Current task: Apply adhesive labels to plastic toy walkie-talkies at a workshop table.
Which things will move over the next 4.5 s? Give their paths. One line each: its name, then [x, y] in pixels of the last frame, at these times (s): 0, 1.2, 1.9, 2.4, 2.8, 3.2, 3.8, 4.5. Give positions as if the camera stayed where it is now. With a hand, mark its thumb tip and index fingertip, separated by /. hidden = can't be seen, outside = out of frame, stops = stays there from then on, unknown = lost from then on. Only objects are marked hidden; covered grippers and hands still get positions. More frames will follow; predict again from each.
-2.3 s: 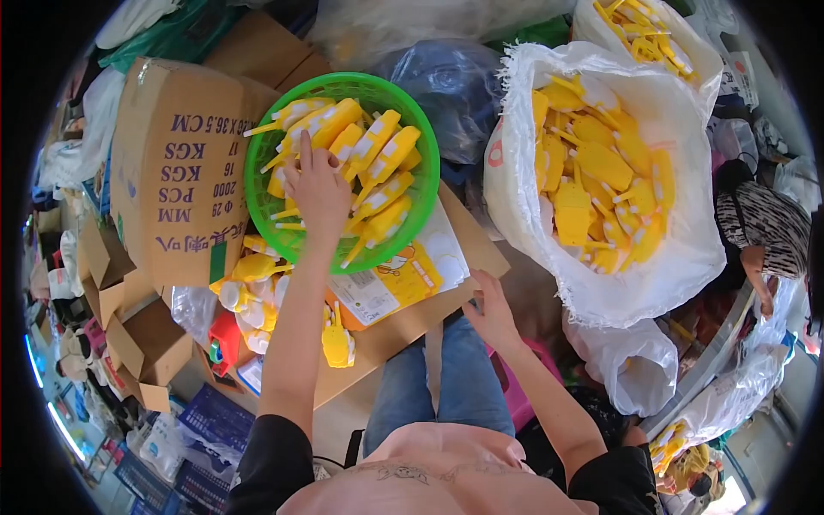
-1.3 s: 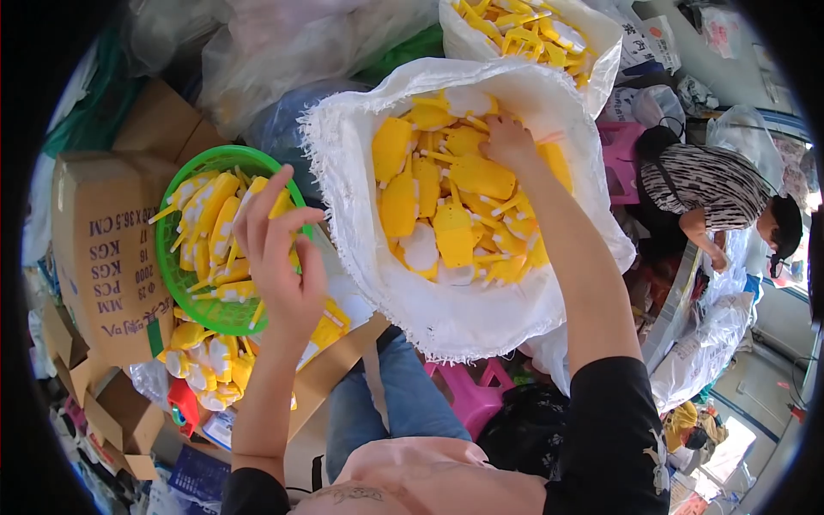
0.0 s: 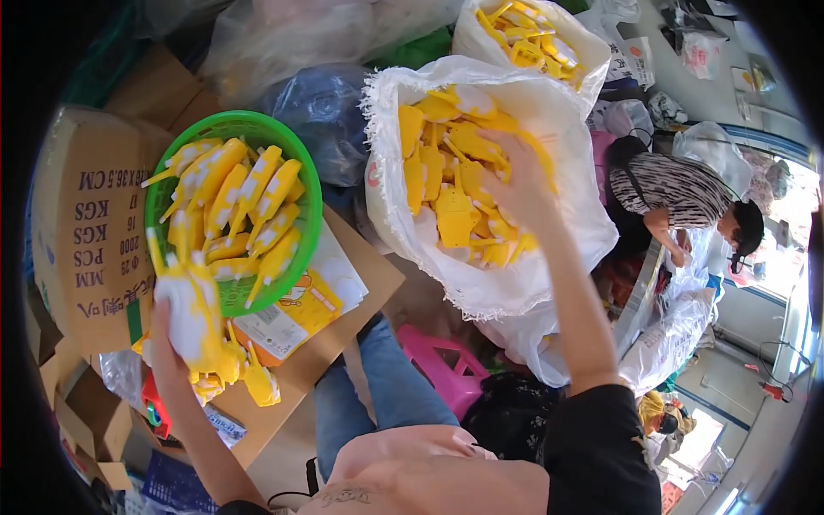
stack of yellow duck cards: [288, 313] [288, 313] [288, 313] [288, 313] [294, 297] [302, 303] [357, 404] [300, 436]
stack of yellow duck sticker sheets: [337, 268] [337, 268] [342, 257] [344, 251] [352, 251] [352, 251] [352, 251] [310, 273]
bunch of yellow toy walkie-talkies: [191, 309] [185, 240] stops
bunch of yellow toy walkie-talkies: hidden [516, 196] [234, 227] stops
left hand: [161, 303]/[171, 291] [196, 353]/[181, 343] [307, 386]/[295, 373] [299, 406]/[297, 397] [275, 297]/[252, 277] [286, 312]/[273, 292] [316, 430]/[297, 418] [287, 466]/[273, 465]
right hand: [478, 179]/[481, 134] [519, 263]/[519, 203] [262, 299]/[271, 249] [355, 293]/[370, 276] [339, 337]/[335, 334] [305, 341]/[306, 334] [386, 297]/[397, 282] [332, 298]/[368, 283]

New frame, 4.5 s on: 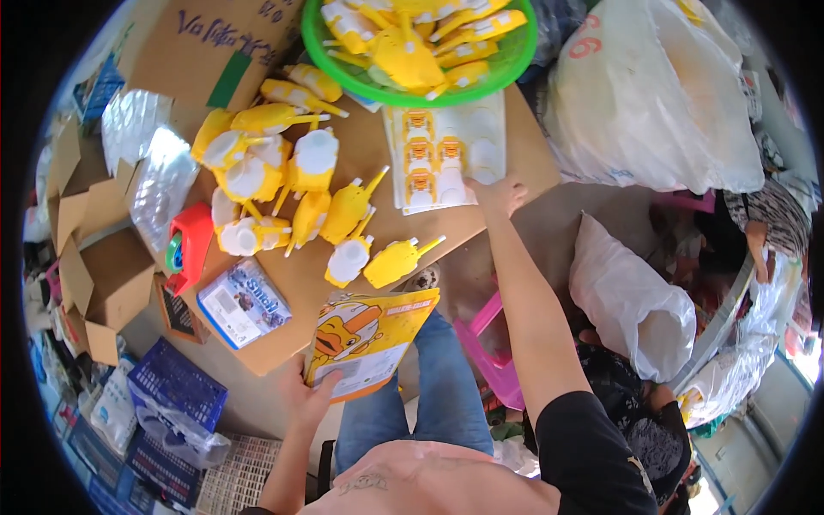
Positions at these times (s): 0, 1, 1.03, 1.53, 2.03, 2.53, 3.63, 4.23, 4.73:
stack of yellow duck cards: [364, 341] [322, 407] [317, 409] [247, 435] [190, 448] [119, 380] [91, 238] [159, 164] [140, 163]
stack of yellow duck sticker sheets: [447, 152] [521, 171] [527, 174] [369, 312] [213, 364] [179, 261] [212, 350] [138, 292] [140, 308]
left hand: [336, 373]/[315, 367] [320, 439]/[307, 443] [315, 442]/[303, 446] [247, 460]/[244, 461] [192, 465]/[192, 470] [119, 405]/[119, 405] [73, 254]/[75, 244] [138, 166]/[139, 162] [124, 312]/[133, 303]
right hand: [467, 184]/[510, 182] [572, 202]/[571, 192] [577, 213]/[576, 202] [412, 396]/[418, 380] [229, 404]/[231, 386] [197, 308]/[194, 292] [222, 407]/[225, 395] [141, 339]/[144, 327] [151, 343]/[152, 332]

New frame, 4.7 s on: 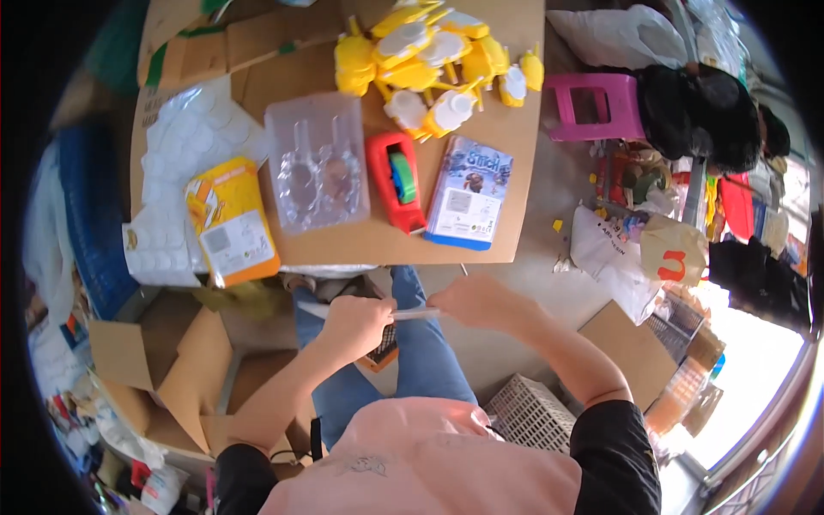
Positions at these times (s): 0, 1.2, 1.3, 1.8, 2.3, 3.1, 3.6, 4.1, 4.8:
stack of yellow duck sticker sheets: [393, 313] [383, 276] [384, 275] [386, 307] [436, 299] [474, 235] [471, 196] stops
stack of blue Stitch cards: [469, 193] [475, 196] [485, 199] [563, 64] [509, 5] hidden hidden hidden [499, 13]
left hand: [389, 329]/[392, 304] [380, 269]/[397, 232] [380, 271]/[396, 239] [385, 312]/[379, 309] [428, 316]/[420, 320] [465, 237]/[455, 226] [343, 386]/[350, 373] [317, 430]/[320, 427] [334, 439]/[335, 442]
right hand: [453, 308]/[438, 304] [485, 219]/[491, 205] [494, 220]/[500, 206] [569, 74]/[574, 74] [505, 4]/[506, 11] [510, 241]/[512, 226] [500, 237]/[518, 217] [440, 390]/[438, 391] [452, 417]/[462, 415]

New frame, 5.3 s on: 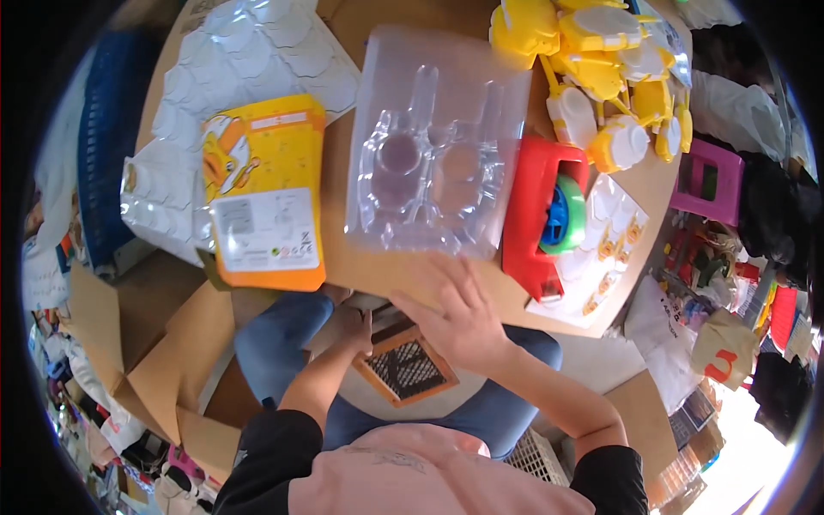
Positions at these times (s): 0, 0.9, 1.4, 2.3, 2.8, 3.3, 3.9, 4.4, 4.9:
stack of yellow duck cards: [266, 193] [266, 193] [266, 193] [266, 193] [266, 193] [271, 201] [505, 288] [581, 333] [558, 325]
stack of yellow duck sticker sheets: [597, 251] [597, 251] [597, 251] [597, 251] [597, 251] [597, 251] [597, 251] [570, 213] [548, 195]
clear plastic blister trays: [435, 144] [441, 172] [335, 172] [99, 103] [117, 191] [167, 254] stops
white backing sheet with one sticker: [163, 206] [163, 206] [163, 206] [167, 173] [145, 215] [158, 206] stops
left hand: [363, 352]/[364, 314] [403, 317]/[406, 298] [194, 283]/[205, 263] [198, 163]/[195, 137] [177, 238]/[189, 235] [231, 250]/[249, 241] [354, 389]/[347, 310] [634, 193]/[624, 162] [566, 160]/[577, 116]
right hand: [425, 322]/[398, 298] [430, 239]/[423, 233] [367, 250]/[361, 239] [150, 130]/[137, 126] [202, 190]/[178, 175] [458, 304]/[454, 295] [534, 411]/[553, 318] [566, 363]/[569, 349] [547, 351]/[547, 340]

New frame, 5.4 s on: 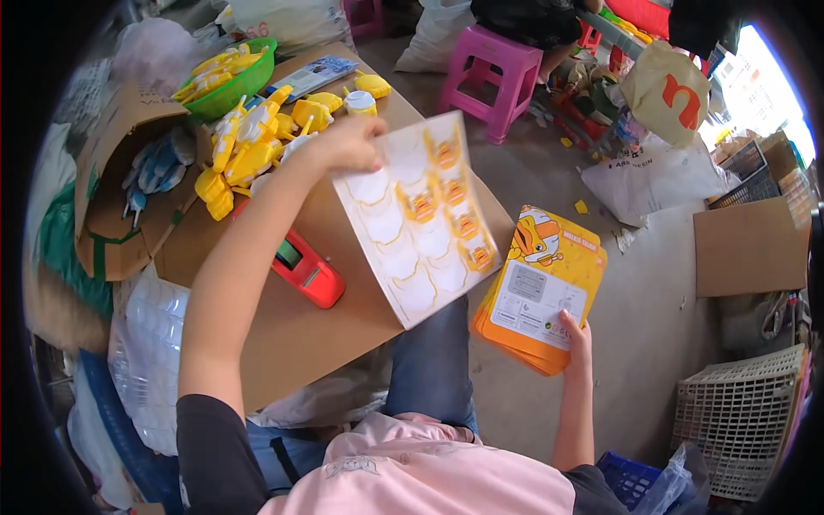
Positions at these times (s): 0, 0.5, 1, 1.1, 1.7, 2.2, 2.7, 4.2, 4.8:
stack of yellow duck cards: [542, 290] [504, 252] [467, 250] stops
stack of yellow duck sticker sheets: [417, 219] [183, 311] [272, 379] [281, 372] [296, 356] [300, 358] [296, 363] [320, 354] [317, 370]
clear plastic blister trays: [152, 337] [152, 337] [152, 337] [152, 337] [152, 337] [152, 337] [152, 337] [152, 337] [127, 411]
red tape dispenser: [299, 261] [299, 261] [299, 261] [299, 261] [343, 260] [383, 239] [364, 249] stops
left hand: [374, 168]/[381, 143] [55, 345]/[39, 275] [199, 377]/[194, 347] [213, 363]/[210, 340] [231, 339]/[226, 323] [236, 341]/[229, 325] [228, 340]/[222, 317] [256, 387]/[242, 364] [173, 433]/[160, 424]
right hand: [564, 313]/[562, 305] [537, 250]/[529, 240] [507, 218]/[507, 176] [470, 250]/[464, 197] [371, 300]/[390, 274] [402, 288]/[424, 250] [364, 325]/[354, 280] unknown

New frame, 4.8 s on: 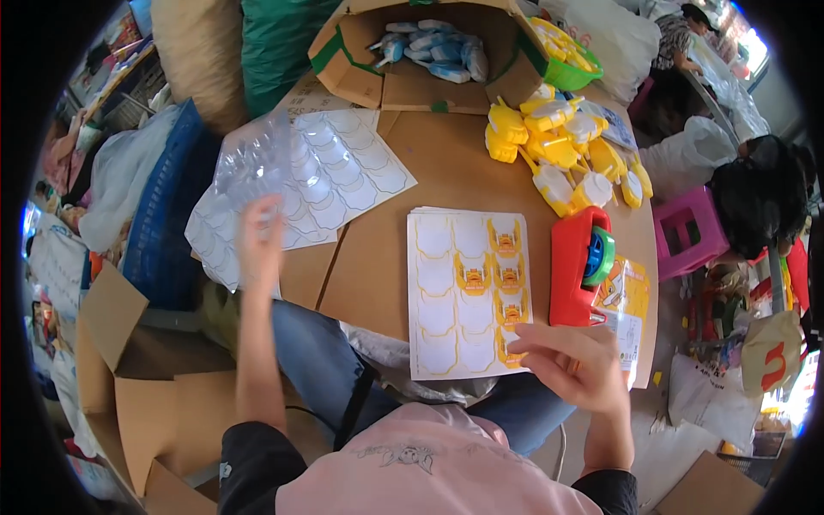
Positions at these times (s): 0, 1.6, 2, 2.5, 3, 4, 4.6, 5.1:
clear plastic blister trays: [254, 161] [458, 161] stops
white backing sheet with one sticker: [221, 234] [235, 212] [204, 262] [264, 254] [193, 257] [201, 238] [299, 185] [302, 192]
empty white backing sheet: [360, 161] [360, 161] [361, 161] [365, 158] [331, 139] [357, 156] [378, 166] hidden
left hand: [279, 219]/[276, 201] [182, 213]/[176, 212] [137, 258]/[129, 257] [226, 281]/[231, 272] [170, 308]/[169, 295] [182, 281]/[181, 268] [258, 188]/[261, 175] [261, 224]/[229, 209]
right hand: [532, 355]/[523, 331] [388, 201]/[347, 177] [373, 194]/[368, 156] [375, 186]/[404, 130] [343, 136]/[348, 113] [383, 148]/[389, 145] [372, 171]/[375, 171] [314, 162]/[353, 133]

